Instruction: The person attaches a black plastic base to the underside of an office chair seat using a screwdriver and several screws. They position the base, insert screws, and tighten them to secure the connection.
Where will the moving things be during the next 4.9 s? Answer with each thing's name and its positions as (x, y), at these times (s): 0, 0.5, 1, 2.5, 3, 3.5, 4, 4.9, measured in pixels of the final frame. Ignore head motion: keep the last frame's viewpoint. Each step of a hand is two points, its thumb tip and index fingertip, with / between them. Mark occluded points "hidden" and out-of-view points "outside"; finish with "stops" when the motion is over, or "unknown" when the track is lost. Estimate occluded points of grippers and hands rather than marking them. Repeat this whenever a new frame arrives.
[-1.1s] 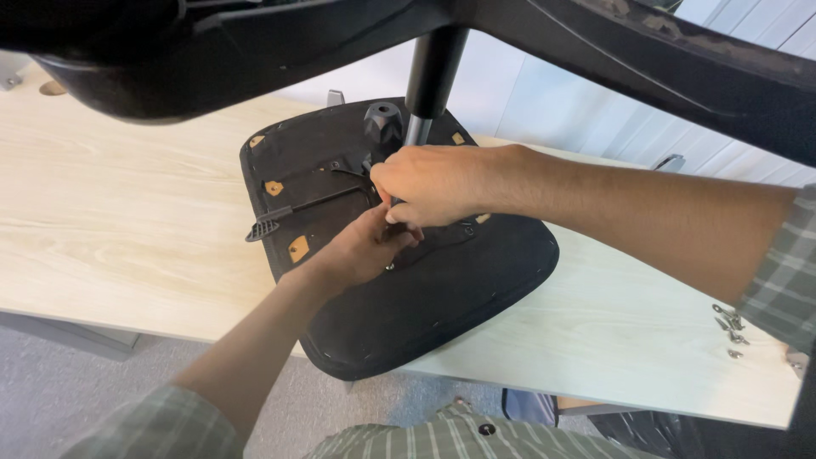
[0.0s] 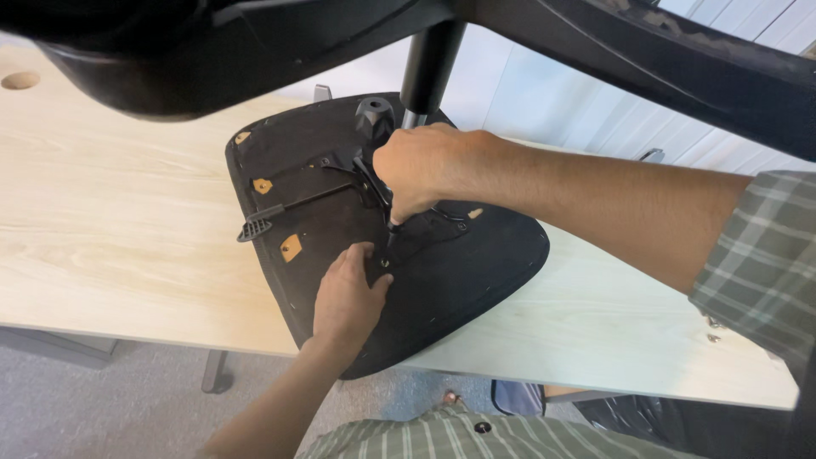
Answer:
black office chair with wheeled base: (380, 223) (380, 223) (425, 216) (444, 239) (452, 232) (429, 232) (414, 236) (387, 215)
black-handled screwdriver: (393, 229) (389, 233) (471, 205) (464, 308) (426, 337) (471, 237) (513, 220) (494, 199)
left hand: (387, 278)/(368, 249) (380, 270)/(373, 252) (463, 107)/(398, 77) (455, 73)/(430, 75) (469, 82)/(452, 84) (437, 104)/(387, 97) (419, 90)/(381, 96) (452, 211)/(462, 188)
right hand: (401, 224)/(416, 195) (414, 210)/(428, 217) (486, 194)/(530, 206) (496, 312)/(484, 338) (441, 329)/(423, 361) (479, 250)/(469, 267) (511, 225)/(530, 224) (504, 205)/(511, 181)

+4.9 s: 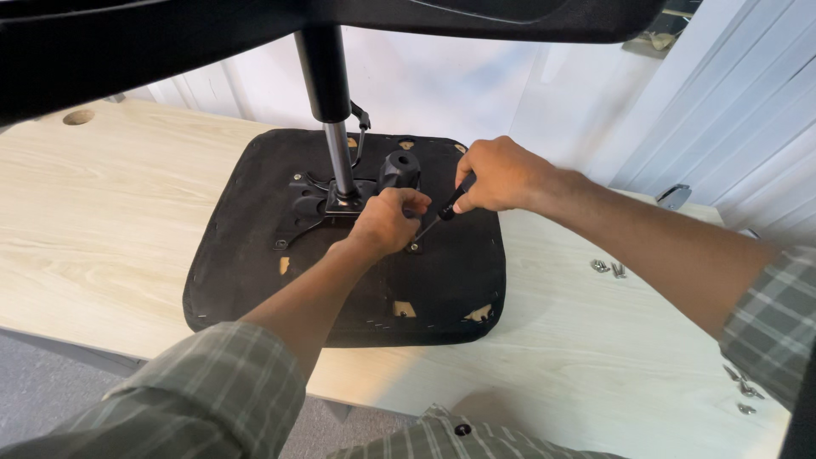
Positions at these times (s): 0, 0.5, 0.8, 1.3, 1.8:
black-handled screwdriver: (447, 209) (436, 200) (427, 193) (426, 194) (405, 183)
left hand: (414, 222)/(426, 201) (439, 214)/(438, 201) (433, 208)/(414, 207) (441, 207)/(431, 195) (424, 196)/(404, 186)
right hand: (455, 214)/(465, 192) (446, 212)/(450, 191) (416, 164)/(452, 152) (440, 194)/(433, 202) (392, 160)/(431, 150)

